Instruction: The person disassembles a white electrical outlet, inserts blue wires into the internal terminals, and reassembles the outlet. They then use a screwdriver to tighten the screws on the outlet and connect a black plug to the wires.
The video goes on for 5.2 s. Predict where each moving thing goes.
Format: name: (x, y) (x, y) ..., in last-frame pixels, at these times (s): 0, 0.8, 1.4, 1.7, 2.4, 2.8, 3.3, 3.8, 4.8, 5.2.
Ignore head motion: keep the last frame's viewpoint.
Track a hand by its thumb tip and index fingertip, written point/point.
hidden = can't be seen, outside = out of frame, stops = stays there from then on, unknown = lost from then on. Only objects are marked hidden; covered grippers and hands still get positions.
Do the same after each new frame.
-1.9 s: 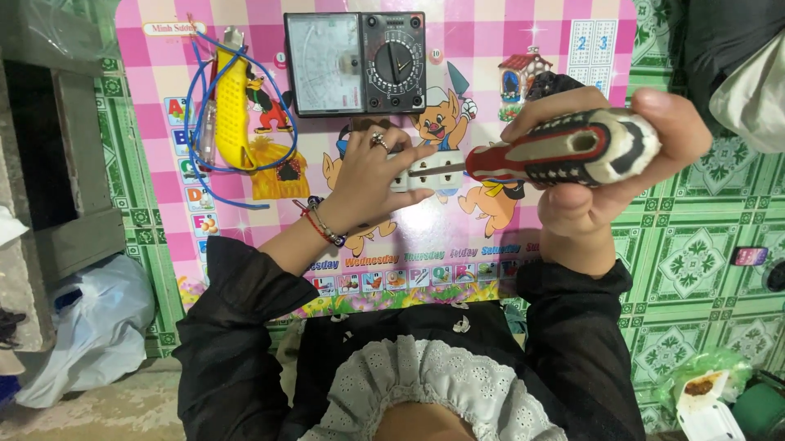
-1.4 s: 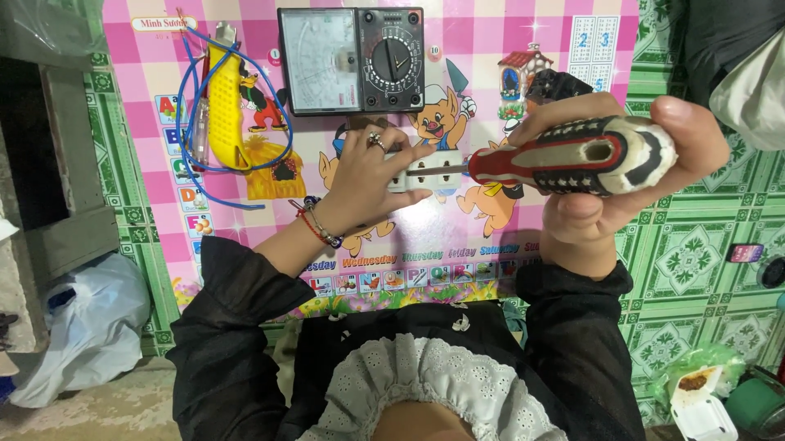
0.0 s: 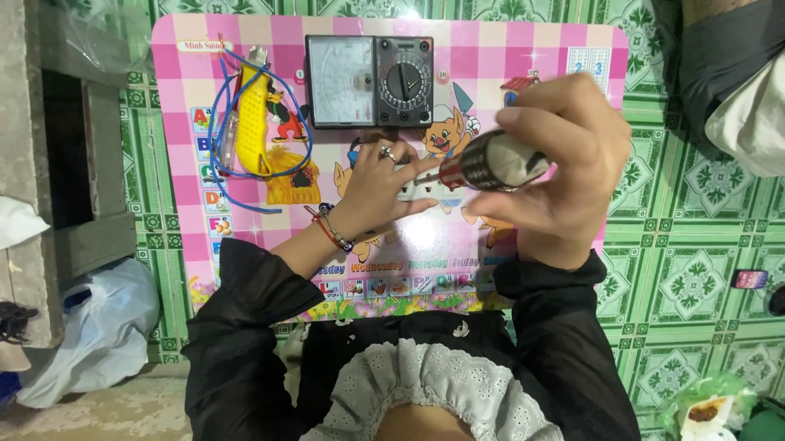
screwdriver with stars-and-stripes handle: (481, 165) (495, 173) (508, 169) (506, 161) (504, 181) (499, 188) (504, 175) (506, 189) (499, 183) (496, 181)
left hand: (437, 203)/(437, 159) (436, 201)/(437, 157) (435, 203)/(436, 159) (435, 203)/(435, 160) (435, 202)/(435, 158) (436, 202)/(437, 158) (435, 203)/(435, 159) (436, 203)/(438, 157) (433, 192)/(427, 173) (424, 190)/(430, 179)
right hand: (466, 214)/(508, 118) (513, 195)/(509, 135) (474, 211)/(529, 104) (468, 203)/(548, 103) (478, 209)/(526, 128) (469, 217)/(501, 154) (481, 241)/(524, 121) (528, 236)/(521, 162) (457, 222)/(507, 151) (449, 215)/(515, 134)

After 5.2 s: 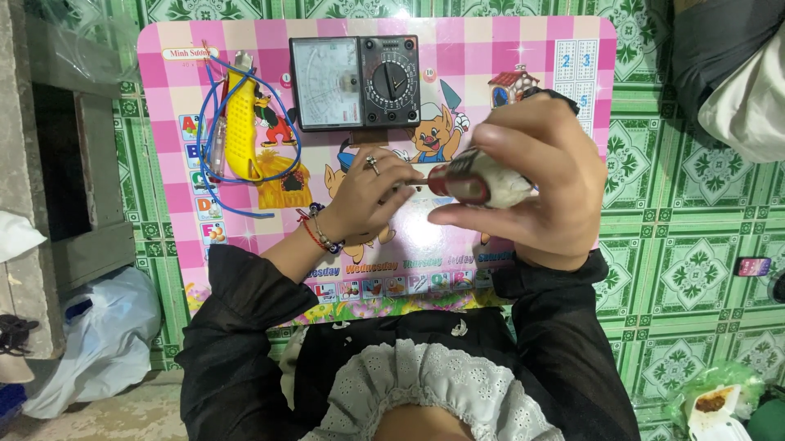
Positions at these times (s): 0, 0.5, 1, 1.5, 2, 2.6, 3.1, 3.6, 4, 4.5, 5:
screwdriver with stars-and-stripes handle: (472, 180) (468, 187) (456, 196) (479, 176) (488, 177) (491, 191) (594, 178) (554, 167) (559, 165) (553, 166) (552, 167)
left hand: (412, 189)/(418, 178) (420, 201)/(423, 169) (421, 199)/(424, 167) (420, 198)/(423, 167) (421, 199)/(423, 168) (421, 200)/(423, 169) (423, 199)/(424, 169) (422, 198)/(423, 169) (405, 122)/(399, 100) (401, 86)/(391, 86) (403, 136)/(404, 143)
right hand: (429, 215)/(487, 132) (430, 222)/(468, 157) (422, 217)/(465, 172) (520, 217)/(491, 144) (485, 182)/(501, 135) (487, 248)/(504, 147) (591, 196)/(686, 139) (532, 181)/(605, 138) (534, 179)/(608, 132) (529, 182)/(600, 129) (532, 186)/(600, 138)

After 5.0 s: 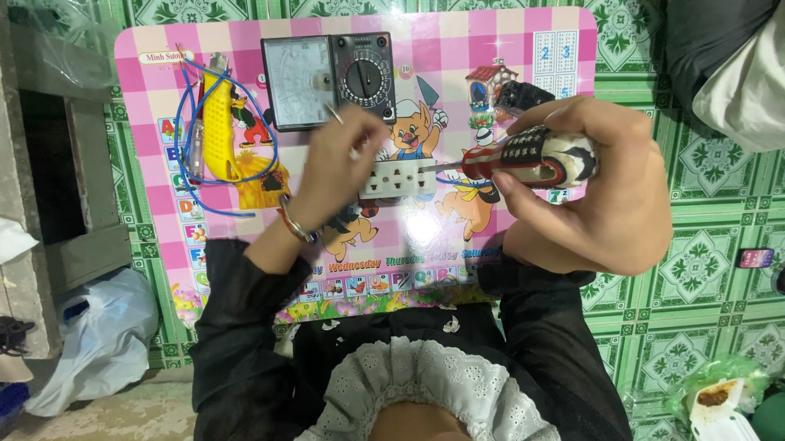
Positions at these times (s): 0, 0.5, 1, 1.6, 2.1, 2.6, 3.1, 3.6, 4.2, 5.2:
screwdriver with stars-and-stripes handle: (515, 157) (514, 160) (513, 159) (514, 164) (513, 163) (514, 182) (534, 197) (523, 196) (515, 196) (498, 188)
left hand: (380, 130)/(382, 138) (415, 178)/(417, 175) (426, 195)/(412, 181) (403, 173)/(401, 168) (409, 179)/(411, 175) (409, 180)/(413, 174) (411, 179)/(411, 171) (411, 180)/(410, 170) (411, 179)/(411, 171) (416, 191)/(411, 173)
right hand: (498, 177)/(560, 126) (494, 178)/(555, 125) (492, 179)/(550, 143) (496, 179)/(563, 132) (494, 186)/(552, 140) (495, 214)/(555, 172) (520, 226)/(580, 177) (504, 228)/(567, 190) (492, 225)/(553, 190) (470, 203)/(522, 182)

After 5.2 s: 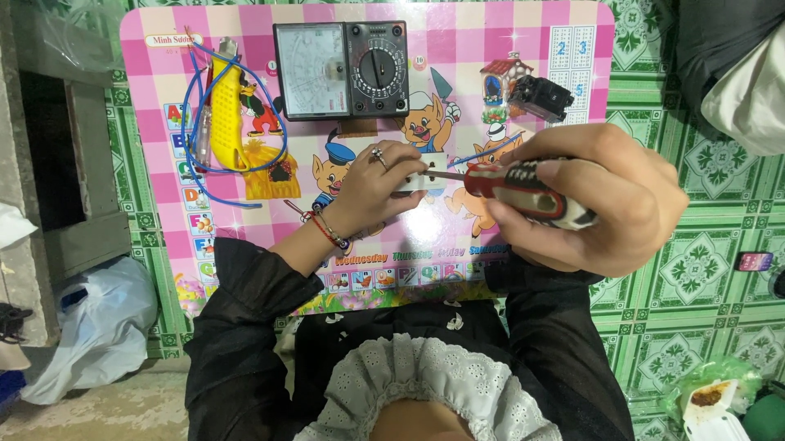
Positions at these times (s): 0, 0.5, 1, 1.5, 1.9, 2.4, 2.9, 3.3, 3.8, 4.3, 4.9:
screwdriver with stars-and-stripes handle: (519, 186) (519, 167) (520, 180) (520, 173) (512, 178) (519, 178) (515, 178) (503, 175) (502, 168) (500, 171) (502, 180)
left hand: (424, 187)/(420, 169) (363, 176)/(376, 181) (422, 197)/(419, 145) (421, 190)/(417, 150) stops
right hand: (489, 201)/(544, 182) (476, 176)/(550, 134) (498, 192)/(552, 138) (497, 192)/(565, 145) (484, 193)/(546, 143) (509, 199)/(554, 153) (490, 192)/(546, 163) (482, 183)/(528, 154) (465, 184)/(535, 128) (452, 192)/(525, 151) (494, 202)/(531, 147)

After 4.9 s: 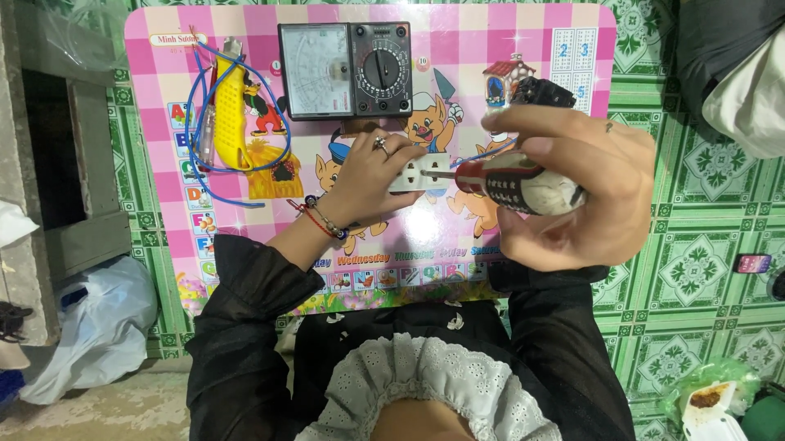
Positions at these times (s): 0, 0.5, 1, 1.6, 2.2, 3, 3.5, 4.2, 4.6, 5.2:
screwdriver with stars-and-stripes handle: (508, 181) (508, 176) (500, 171) (509, 181) (505, 162) (520, 168) (520, 178) (512, 168) (502, 182) (503, 168)
right hand: (499, 203)/(537, 148) (473, 204)/(530, 126) (484, 202)/(515, 131) (480, 206)/(543, 128) (497, 206)/(534, 111) (483, 208)/(550, 115) (536, 222)/(556, 138) (490, 187)/(532, 134) (489, 209)/(525, 160) (467, 202)/(527, 137)

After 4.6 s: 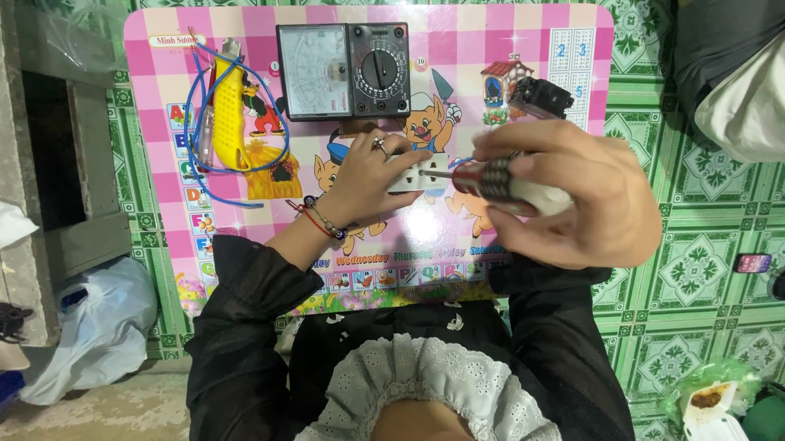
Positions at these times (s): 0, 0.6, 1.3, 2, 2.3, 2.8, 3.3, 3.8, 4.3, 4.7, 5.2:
screwdriver with stars-and-stripes handle: (498, 183) (499, 169) (503, 170) (506, 158) (499, 171) (508, 178) (495, 172) (500, 165) (489, 184) (489, 191) (519, 155)
left hand: (420, 188)/(427, 154) (420, 189)/(426, 154) (434, 200)/(431, 158) (433, 195)/(431, 159) (430, 190)/(424, 150) (431, 190)/(422, 152) (430, 190)/(423, 152) (428, 194)/(421, 149) (430, 191)/(421, 149) (425, 188)/(424, 152) (427, 194)/(422, 144)
right hand: (486, 210)/(520, 161) (463, 202)/(522, 138) (493, 182)/(519, 133) (475, 211)/(529, 114) (489, 182)/(520, 132) (466, 213)/(536, 142) (450, 204)/(506, 144) (474, 155)/(520, 113) (452, 225)/(479, 139) (436, 234)/(471, 163) (470, 177)/(511, 116)

